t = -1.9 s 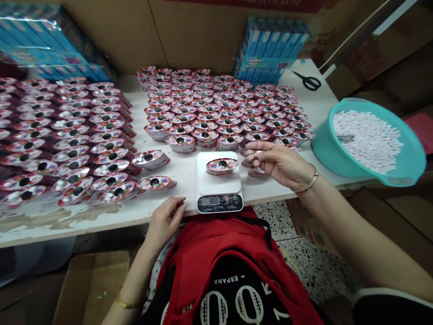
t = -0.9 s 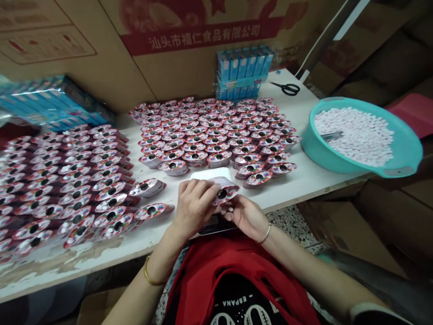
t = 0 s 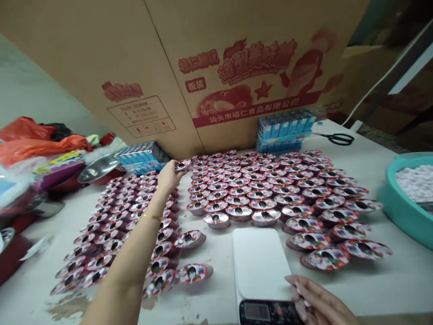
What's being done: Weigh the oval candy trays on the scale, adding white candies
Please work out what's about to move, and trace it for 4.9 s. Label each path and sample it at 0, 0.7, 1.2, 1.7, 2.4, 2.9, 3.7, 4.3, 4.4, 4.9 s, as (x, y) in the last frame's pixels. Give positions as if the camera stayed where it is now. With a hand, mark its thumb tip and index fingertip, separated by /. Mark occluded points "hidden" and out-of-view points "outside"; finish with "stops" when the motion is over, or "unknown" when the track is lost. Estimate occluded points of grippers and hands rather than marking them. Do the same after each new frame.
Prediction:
oval candy tray: (189, 239) (189, 239) (246, 252) (264, 254) (264, 254) (264, 254) (264, 254) (264, 251) (268, 260) (177, 172)
handful of white candies: (300, 302) (292, 300) outside outside (277, 259) hidden hidden hidden hidden hidden
left hand: (184, 170)/(179, 164) (197, 223)/(195, 216) (243, 261)/(242, 251) (253, 278)/(251, 253) (236, 312)/(236, 297) (238, 304)/(239, 292) (250, 288)/(251, 260) (282, 285)/(275, 248) (276, 277)/(275, 248) (180, 176)/(180, 168)
right hand: (301, 288)/(292, 280) (289, 280)/(282, 275) outside/(294, 317) outside/(315, 317) (273, 262)/(265, 259) (274, 253)/(266, 254) (327, 281)/(318, 280) (319, 281)/(311, 283) (317, 284)/(310, 285) (314, 285)/(305, 280)

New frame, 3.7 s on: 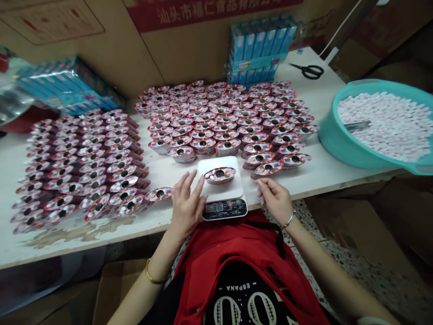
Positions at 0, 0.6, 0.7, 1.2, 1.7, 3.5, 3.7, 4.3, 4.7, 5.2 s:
oval candy tray: (220, 175) (219, 173) (222, 178) (121, 105) hidden hidden hidden hidden hidden hidden
handful of white candies: hidden hidden hidden hidden hidden (393, 126) (314, 129) (222, 171) (225, 170) hidden
left hand: (204, 195)/(204, 177) (229, 190)/(225, 165) (224, 186)/(225, 166) (123, 108)/(122, 98) (141, 119)/(140, 112) (188, 208)/(188, 198) (190, 211)/(190, 202) (187, 218)/(188, 208) (188, 215)/(190, 206) (188, 214)/(190, 206)
right hand: (259, 181)/(255, 183) (255, 184)/(251, 188) (253, 185)/(250, 189) (251, 186)/(247, 187) (249, 187)/(249, 189) (388, 114)/(401, 116) (310, 128)/(311, 126) (219, 177)/(216, 174) (219, 178)/(216, 172) (218, 172)/(217, 172)

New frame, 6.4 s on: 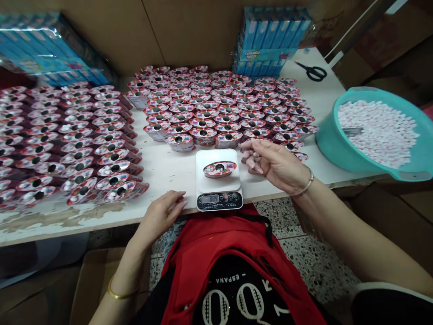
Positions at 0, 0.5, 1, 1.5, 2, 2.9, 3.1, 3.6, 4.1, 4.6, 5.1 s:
oval candy tray: (219, 169) (219, 169) (223, 169) (217, 168) (221, 170) (219, 166) (220, 166) (220, 166) (145, 140) (155, 141) (155, 141)
oval candy tray: (122, 191) (122, 191) (122, 191) (122, 191) (122, 191) (122, 191) (122, 191) (122, 191) (122, 191) (120, 188) (137, 190)
handful of white candies: (253, 160) (255, 187) (232, 186) (227, 185) (233, 183) (247, 189) (252, 190) (253, 193) (246, 195) (241, 202) (240, 203)
left hand: (186, 203)/(187, 195) (206, 188)/(204, 170) (219, 176)/(224, 167) (214, 174)/(218, 167) (215, 177)/(221, 169) (210, 168)/(206, 151) (195, 160)/(195, 151) (214, 163)/(212, 152) (157, 148)/(153, 138) (136, 178)/(132, 169) (141, 195)/(141, 193)
right hand: (248, 146)/(242, 148) (251, 175)/(254, 178) (234, 175)/(230, 176) (229, 174)/(225, 175) (235, 178)/(231, 177) (249, 183)/(246, 178) (254, 182)/(251, 178) (254, 185)/(251, 182) (247, 186)/(242, 185) (240, 191)/(237, 189) (239, 193)/(235, 193)

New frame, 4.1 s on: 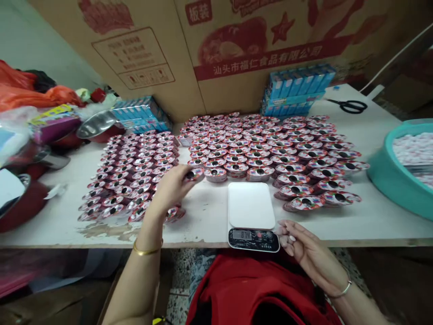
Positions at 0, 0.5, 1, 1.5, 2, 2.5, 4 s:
oval candy tray: (172, 213) (169, 211) (180, 215) (255, 199) (252, 200) (252, 200) (217, 188)
handful of white candies: (286, 236) (280, 244) (279, 245) (290, 248) (294, 251) hidden hidden
left hand: (202, 180)/(199, 172) (182, 204)/(180, 196) (185, 220)/(184, 218) (259, 207)/(256, 193) (210, 220)/(210, 214) (237, 221)/(238, 204) (221, 192)/(221, 181)
right hand: (286, 226)/(280, 223) (278, 231)/(274, 227) (278, 233)/(273, 231) (290, 239)/(287, 240) (288, 232)/(286, 238) (254, 194)/(258, 200) (281, 206)/(276, 198)

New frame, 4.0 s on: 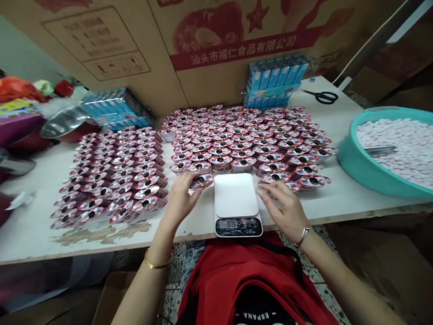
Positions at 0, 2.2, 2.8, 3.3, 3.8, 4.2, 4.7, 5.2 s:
left hand: (204, 186)/(204, 174) (205, 206)/(206, 200) (207, 213)/(210, 206) (206, 212)/(208, 206) (206, 211)/(209, 206) (206, 213)/(208, 207) (204, 210)/(206, 204) (206, 207)/(207, 199)
right hand: (260, 193)/(255, 186) (414, 141)/(429, 147) (236, 186)/(232, 186) (230, 179)/(232, 181) (250, 182)/(249, 180) (235, 185)/(229, 187) (257, 189)/(246, 185) (249, 205)/(237, 186)

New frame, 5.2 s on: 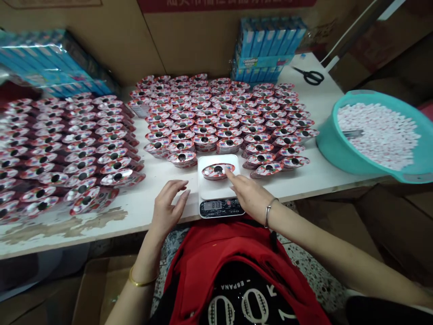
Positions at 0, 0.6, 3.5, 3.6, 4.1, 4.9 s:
oval candy tray: (218, 171) (219, 170) (156, 156) stops
handful of white candies: hidden hidden hidden (298, 136) (226, 165) (224, 167)
left hand: (188, 191)/(189, 182) (220, 178)/(220, 160) (180, 193)/(176, 183) (179, 199)/(176, 190) (184, 201)/(183, 195) (185, 201)/(183, 195)
right hand: (234, 187)/(222, 168) (246, 181)/(240, 161) unknown

